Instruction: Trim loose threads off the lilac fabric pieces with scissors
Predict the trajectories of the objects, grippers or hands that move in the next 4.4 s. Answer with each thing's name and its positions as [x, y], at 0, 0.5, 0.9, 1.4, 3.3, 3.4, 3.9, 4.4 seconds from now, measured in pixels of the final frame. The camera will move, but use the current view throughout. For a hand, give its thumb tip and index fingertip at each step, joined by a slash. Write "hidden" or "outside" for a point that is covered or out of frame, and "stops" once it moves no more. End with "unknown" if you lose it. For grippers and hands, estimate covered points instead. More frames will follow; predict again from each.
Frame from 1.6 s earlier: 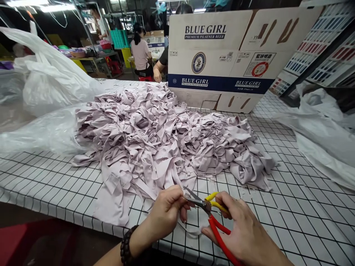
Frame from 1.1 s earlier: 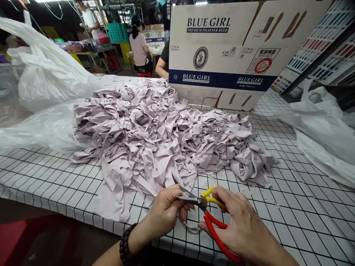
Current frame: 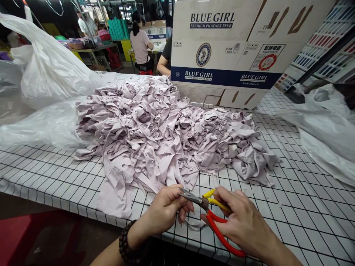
scissors with red and yellow handles: [210, 208] [248, 204] [256, 207] [263, 211] hidden [250, 214] [209, 205] [208, 207]
lilac fabric piece with straps: [175, 177] [176, 186] [174, 190] [175, 185] [175, 175] stops
left hand: [191, 196]/[191, 213] [190, 222]/[191, 228] [184, 160]/[182, 159] [171, 182]/[177, 189] [193, 190]/[197, 199] [193, 190]/[197, 201] [188, 194]/[190, 210] [189, 198]/[193, 210]
right hand: [204, 211]/[220, 212] [241, 203]/[259, 213] [245, 191]/[246, 196] [179, 170]/[182, 178] unknown

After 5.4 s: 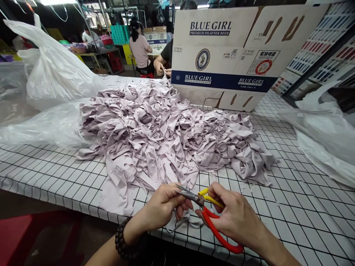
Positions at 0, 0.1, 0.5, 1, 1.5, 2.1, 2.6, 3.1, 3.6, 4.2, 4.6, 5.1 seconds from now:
scissors with red and yellow handles: [206, 205] [206, 205] [206, 205] [255, 202] hidden hidden hidden [253, 202] stops
lilac fabric piece with straps: [175, 176] [175, 176] [175, 176] [172, 187] [177, 197] [108, 15] hidden hidden hidden hidden hidden hidden
lilac fabric piece with straps: hidden hidden hidden hidden hidden hidden [159, 108] [180, 181] [179, 185] [176, 189] [176, 191] [171, 193]
left hand: [191, 195]/[191, 210] [191, 194]/[191, 210] [190, 194]/[190, 211] [165, 190]/[163, 208] [159, 179]/[161, 181] unknown
right hand: [200, 210]/[217, 206] [201, 210]/[217, 206] [202, 209]/[220, 207] [234, 196]/[236, 197] [189, 203]/[190, 204] [140, 22]/[140, 45] [165, 106]/[166, 108] [194, 183]/[195, 190] [184, 195]/[184, 199] [181, 172]/[179, 158] [200, 162]/[198, 153] [176, 178]/[176, 182]

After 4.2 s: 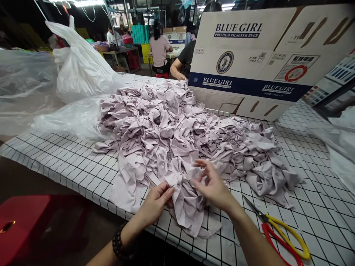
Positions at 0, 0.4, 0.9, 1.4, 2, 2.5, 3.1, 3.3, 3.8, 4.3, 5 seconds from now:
scissors with red and yellow handles: [272, 225] [272, 225] [272, 225] [272, 225] [272, 225] [272, 225] [272, 225] [271, 226] [272, 229] [274, 231] [222, 218]
lilac fabric piece with straps: [186, 196] [185, 197] [180, 199] [175, 200] [178, 199] [178, 205] [190, 197] [193, 188] [194, 184] [192, 187] [191, 186]
left hand: [177, 188]/[175, 197] [166, 192]/[173, 185] [161, 187]/[166, 184] [175, 206]/[173, 206] [176, 197]/[184, 197] [163, 206]/[171, 218] [183, 197]/[185, 214] [197, 199]/[194, 214] [202, 201]/[205, 211] [199, 200]/[202, 212] [200, 205]/[203, 222]
right hand: [192, 179]/[190, 164] [213, 171]/[211, 161] [186, 184]/[186, 188] [179, 188]/[175, 187] [179, 201]/[179, 210] [165, 193]/[153, 191] [217, 204]/[210, 192] [278, 236]/[281, 236] unknown

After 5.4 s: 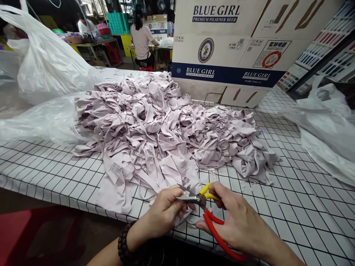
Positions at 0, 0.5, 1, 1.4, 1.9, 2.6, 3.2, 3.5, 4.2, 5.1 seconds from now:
scissors with red and yellow handles: [207, 205] [206, 205] [206, 207] [206, 209] [206, 211] [258, 211] [258, 211] [258, 211] [258, 211] [263, 218]
lilac fabric piece with straps: [179, 177] [178, 177] [179, 179] [179, 179] [179, 179] [178, 183] [169, 192] [163, 190] [168, 193] [171, 193]
left hand: [189, 198]/[192, 211] [189, 199]/[190, 213] [188, 198]/[191, 213] [188, 198]/[190, 215] [187, 197]/[189, 215] [185, 216]/[193, 232] [153, 184]/[160, 187] [181, 182]/[191, 183] [173, 193]/[179, 205] [183, 189]/[187, 198]
right hand: [200, 221]/[212, 204] [199, 218]/[213, 204] [200, 218]/[216, 208] [201, 216]/[219, 211] [197, 217]/[218, 212] [222, 189]/[220, 191] [191, 161]/[189, 163] [195, 206]/[187, 201] [171, 189]/[165, 187] [247, 220]/[251, 223]

